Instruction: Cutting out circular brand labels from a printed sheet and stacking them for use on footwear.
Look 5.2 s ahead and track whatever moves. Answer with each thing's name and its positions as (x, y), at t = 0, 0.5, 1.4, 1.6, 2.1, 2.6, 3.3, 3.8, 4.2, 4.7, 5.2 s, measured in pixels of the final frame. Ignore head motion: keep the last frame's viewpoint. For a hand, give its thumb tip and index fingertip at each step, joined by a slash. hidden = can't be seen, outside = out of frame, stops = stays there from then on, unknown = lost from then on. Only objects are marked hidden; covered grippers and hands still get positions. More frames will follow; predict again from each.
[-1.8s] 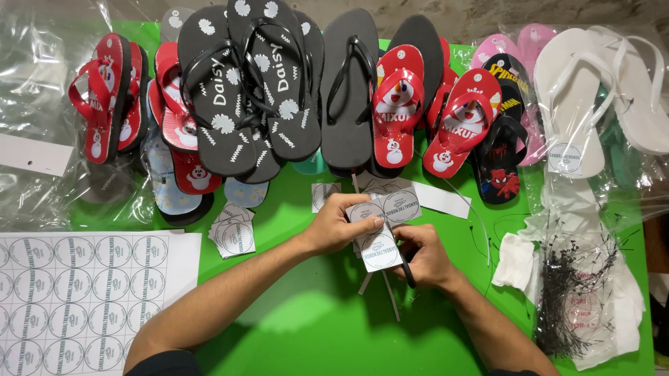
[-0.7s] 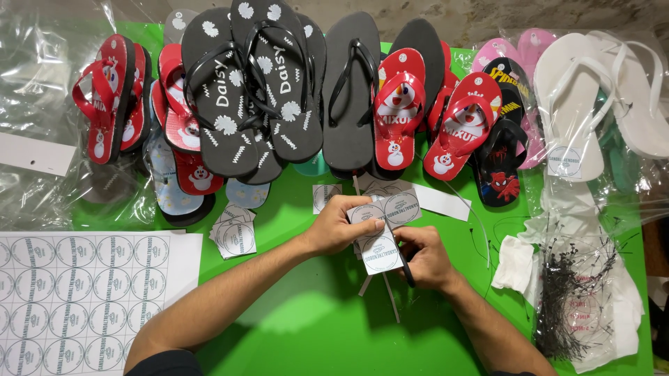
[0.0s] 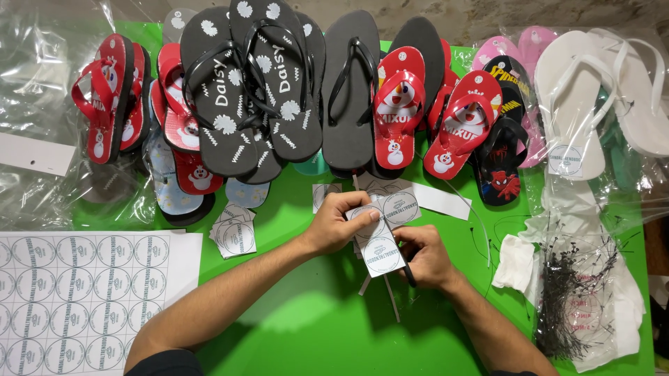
right hand: (375, 262)/(382, 252) (374, 265)/(383, 252) (378, 262)/(386, 215) (377, 261)/(379, 212) (374, 258)/(376, 222) (371, 258)/(374, 228) (373, 261)/(383, 237) stops

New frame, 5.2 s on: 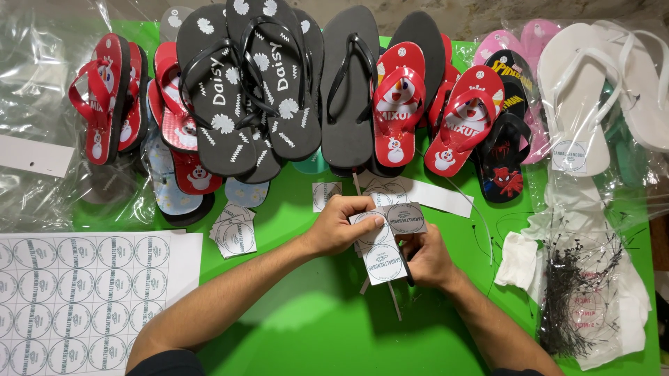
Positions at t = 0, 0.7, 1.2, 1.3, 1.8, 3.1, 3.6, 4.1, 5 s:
printed paper label strip: (382, 239) (383, 241) (383, 241) (383, 241) (380, 240) (385, 245) (385, 243) (381, 233) (376, 227)
left hand: (381, 220)/(371, 228) (381, 221)/(371, 229) (383, 221)/(372, 230) (382, 221)/(372, 229) (381, 219)/(373, 227) (385, 224)/(377, 232) (384, 224)/(378, 232) (373, 211)/(371, 220) (368, 211)/(371, 213)
right hand: (370, 260)/(380, 234) (374, 258)/(387, 237) (372, 258)/(384, 237) (375, 258)/(388, 234) (379, 254)/(391, 236) (373, 260)/(384, 250) (373, 253)/(382, 238) (380, 263)/(380, 216) (374, 268)/(377, 205)

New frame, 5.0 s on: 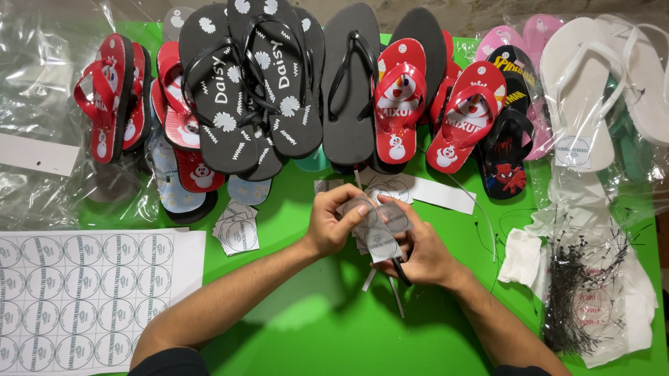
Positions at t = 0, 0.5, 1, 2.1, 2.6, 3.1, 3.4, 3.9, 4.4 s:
black-handled scissors: (399, 268) (424, 229) (426, 217) (446, 216) (406, 252) stops
printed paper label strip: (376, 222) (365, 204) (373, 206) (385, 206) (377, 187) (386, 197) stops
left hand: (368, 206)/(371, 208) (362, 188)/(367, 190) (363, 195)/(368, 195) (379, 210)/(372, 211) (374, 199)/(370, 189) (383, 211)/(381, 199) stops
right hand: (374, 263)/(377, 201) (399, 230)/(423, 179) (403, 210)/(441, 177) (427, 208)/(462, 179) (378, 254)/(384, 209) (380, 252)/(385, 203) stops

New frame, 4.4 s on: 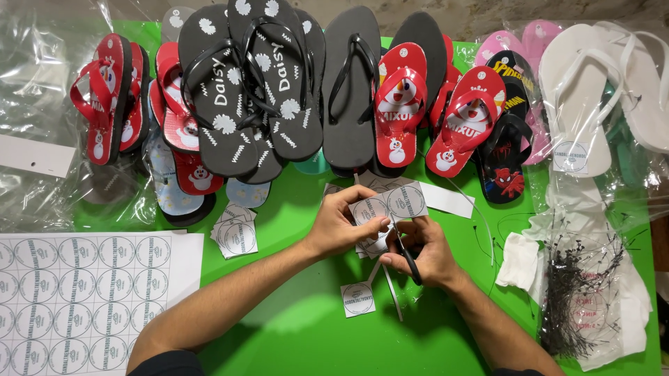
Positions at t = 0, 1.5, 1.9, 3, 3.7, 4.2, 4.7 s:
left hand: (384, 218)/(383, 202) (381, 211)/(376, 215) (385, 215)/(376, 221) stops
right hand: (381, 259)/(386, 205) (380, 258)/(386, 214) (382, 255)/(386, 212) (374, 253)/(392, 243) (375, 253)/(392, 247) (377, 254)/(393, 244) (378, 253)/(394, 242)

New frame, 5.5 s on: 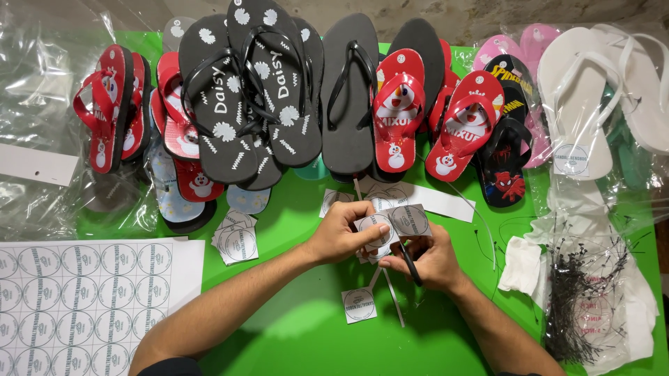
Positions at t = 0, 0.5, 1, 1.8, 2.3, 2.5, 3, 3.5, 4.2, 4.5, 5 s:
black-handled scissors: (408, 259) (409, 260) (410, 261) (409, 257) (409, 274) (409, 283) (446, 260) (453, 263) (446, 266) (450, 271) (450, 271)
printed paper label strip: (392, 225) (394, 227) (395, 227) (377, 223) (360, 214) (356, 213) (358, 220) (368, 224) (366, 223) stops
left hand: (386, 228)/(376, 235) (389, 232)/(377, 239) (389, 234)/(377, 239) (382, 224)/(374, 232) (366, 208)/(361, 215) (363, 210)/(361, 216) (374, 224)/(364, 217) (374, 223)/(362, 219) (365, 212)/(383, 205) (362, 208)/(379, 200) (360, 203)/(377, 206)
right hand: (378, 258)/(397, 242) (381, 258)/(398, 244) (379, 258)/(396, 242) (381, 258)/(388, 220) (385, 283)/(379, 238) (390, 296)/(378, 229) (426, 273)/(449, 257) (436, 274)/(458, 271) (442, 282)/(448, 262) (392, 303)/(389, 288) (361, 327)/(363, 302)

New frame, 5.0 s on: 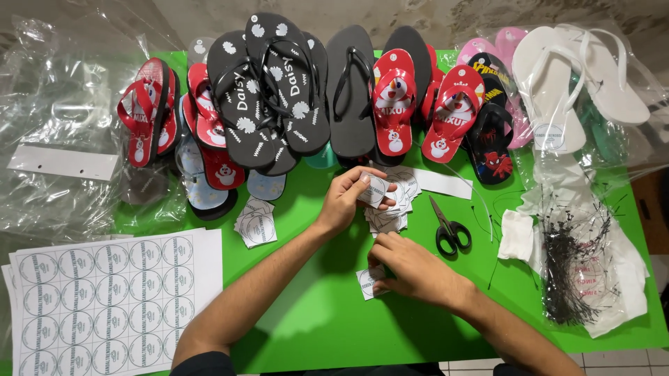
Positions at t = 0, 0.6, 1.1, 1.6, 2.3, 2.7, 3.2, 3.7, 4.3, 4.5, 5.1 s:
printed paper label strip: (373, 190) (373, 192) (375, 189) (373, 185) (372, 184) (369, 176) (363, 176) (383, 187) (390, 194) (382, 196) (380, 188)
square paper label with round logo: (371, 282) (388, 183) (398, 178) (386, 180) (376, 185) (371, 179) (364, 179) (384, 190) (393, 198) (385, 200) (381, 192)
left hand: (369, 176)/(384, 179) (368, 179)/(383, 174) (369, 177)/(384, 171) (368, 175)/(381, 167) (360, 169)/(384, 166) (361, 172)/(375, 152) (356, 170)/(369, 150) (375, 182)/(396, 170) (379, 182)/(405, 178) (376, 180)/(399, 177) (383, 187)/(392, 162)
right hand: (377, 293)/(377, 269) (389, 183)/(391, 187) (407, 173)/(395, 141) (400, 176)/(391, 159) (381, 185)/(388, 170) (389, 185)/(389, 175) (384, 198)/(390, 189) (389, 202)/(397, 193) (384, 197)/(393, 195) (375, 209)/(381, 188) (378, 206)/(382, 198)

